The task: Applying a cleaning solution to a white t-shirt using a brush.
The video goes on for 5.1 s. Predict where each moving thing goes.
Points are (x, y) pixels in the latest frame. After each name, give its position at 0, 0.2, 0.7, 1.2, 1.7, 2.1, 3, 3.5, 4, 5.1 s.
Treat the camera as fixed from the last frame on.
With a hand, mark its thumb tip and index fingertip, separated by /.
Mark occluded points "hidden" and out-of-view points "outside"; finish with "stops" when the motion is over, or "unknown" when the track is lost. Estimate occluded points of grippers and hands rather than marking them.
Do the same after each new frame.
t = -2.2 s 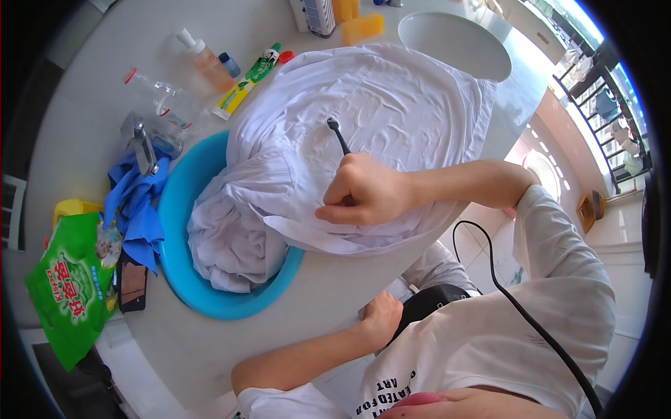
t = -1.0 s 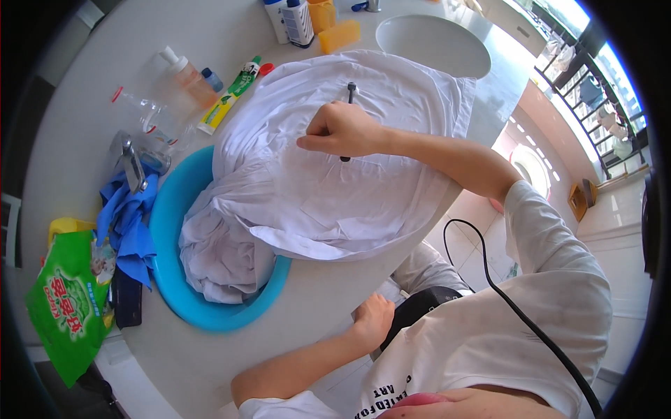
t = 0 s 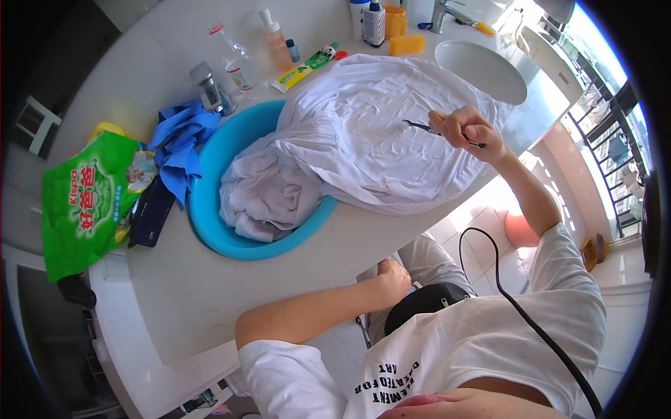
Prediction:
black toothbrush: (438, 132) (450, 107) (451, 112) (486, 101) (480, 132) (485, 114) (488, 137) (481, 142) stops
right hand: (469, 136)/(467, 150) (484, 66)/(479, 96) (472, 113)/(469, 107) (504, 101)/(505, 102) (491, 133)/(491, 136) (495, 131)/(498, 126) (498, 150)/(498, 145) (495, 151)/(495, 148) (494, 148)/(494, 145) (498, 152)/(496, 149)

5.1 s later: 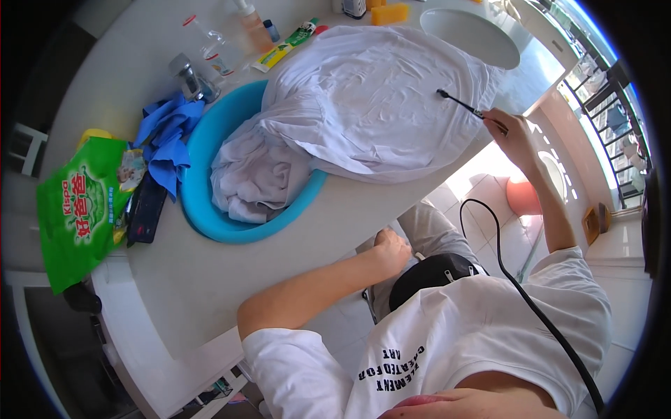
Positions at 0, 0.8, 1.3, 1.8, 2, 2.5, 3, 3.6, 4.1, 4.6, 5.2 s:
black toothbrush: (473, 110) (463, 118) (474, 116) (468, 107) (464, 94) (432, 103) (439, 96) (438, 95) (444, 88) (434, 83) (421, 96)
right hand: (493, 117)/(491, 114) (480, 125)/(477, 121) (488, 117)/(495, 122) (477, 113)/(479, 114) (466, 104)/(472, 109) (442, 104)/(448, 106) (445, 101)/(453, 107) (444, 102)/(451, 106) (450, 99)/(453, 101) (443, 91)/(447, 95) (433, 107)/(436, 106)

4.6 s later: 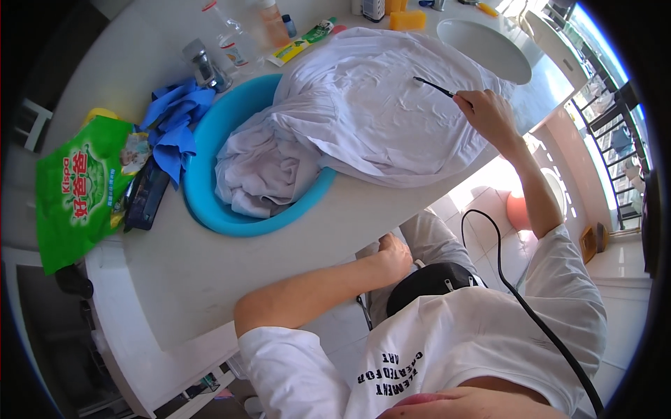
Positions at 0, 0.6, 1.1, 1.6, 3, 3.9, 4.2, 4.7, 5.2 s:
black toothbrush: (448, 93) (434, 105) (405, 124) (389, 107) (458, 85) (433, 105) (447, 105) (447, 101) (442, 110)
right hand: (456, 101)/(459, 106) (444, 117)/(448, 116) (417, 122)/(421, 113) (400, 115)/(405, 112) (463, 92)/(468, 95) (448, 107)/(450, 107) (461, 106)/(458, 102) (458, 108)/(455, 105) (453, 115)/(449, 110)

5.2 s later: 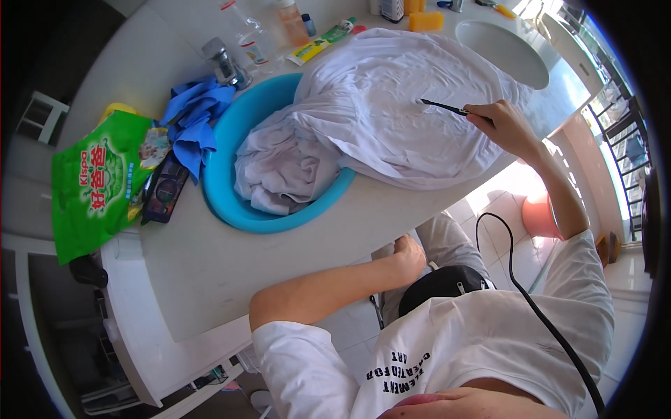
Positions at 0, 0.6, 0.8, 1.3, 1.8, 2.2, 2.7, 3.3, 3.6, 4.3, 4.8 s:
black toothbrush: (459, 111) (457, 112) (456, 112) (456, 113) (457, 112) (457, 113) (457, 113) (458, 113) (458, 114) (467, 94) (438, 96)
right hand: (470, 116)/(467, 112) (469, 117)/(465, 113) (468, 118)/(464, 114) (468, 118)/(465, 114) (469, 119)/(466, 116) (469, 118)/(466, 115) (470, 119)/(466, 114) (472, 120)/(468, 116) (471, 120)/(468, 116) (477, 108)/(473, 104) (442, 115)/(441, 111)

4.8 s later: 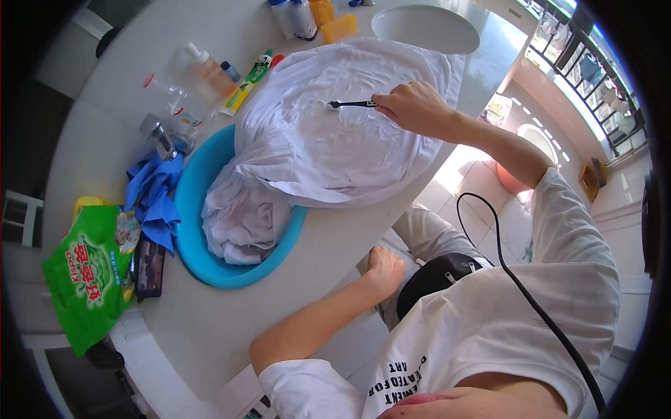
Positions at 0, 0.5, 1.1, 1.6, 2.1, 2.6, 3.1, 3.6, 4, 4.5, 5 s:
black toothbrush: (368, 104) (340, 110) (330, 75) (345, 111) (350, 111) (326, 106) (337, 119) (335, 99) (341, 119) (354, 106) (346, 105)
left hand: (389, 278)/(391, 270) (389, 278)/(391, 272) (394, 281)/(392, 272) (395, 287)/(395, 283) (391, 286)/(392, 279) (390, 285)/(390, 278) (399, 304)/(399, 290) (389, 304)/(388, 291) (391, 301)/(388, 288) stops
right hand: (378, 121)/(376, 116) (356, 110)/(357, 110) (346, 71)/(337, 70) (351, 100)/(356, 98) (356, 104)/(359, 103) (342, 98)/(345, 97) (350, 108)/(352, 107) (346, 97)/(346, 95) (352, 111)/(355, 110) (360, 100)/(364, 98) (356, 96)/(357, 96)

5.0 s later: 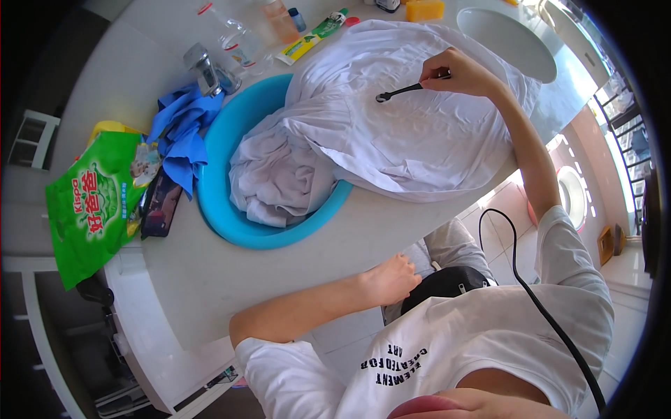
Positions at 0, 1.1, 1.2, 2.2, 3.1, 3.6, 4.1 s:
black toothbrush: (414, 87) (411, 92) (411, 91) (412, 92) (412, 92) (416, 104) (415, 104)
right hand: (428, 82)/(428, 82) (424, 87)/(426, 87) (424, 87)/(426, 87) (425, 87)/(426, 87) (425, 88)/(426, 87) (429, 98)/(433, 99) (429, 99)/(432, 99)

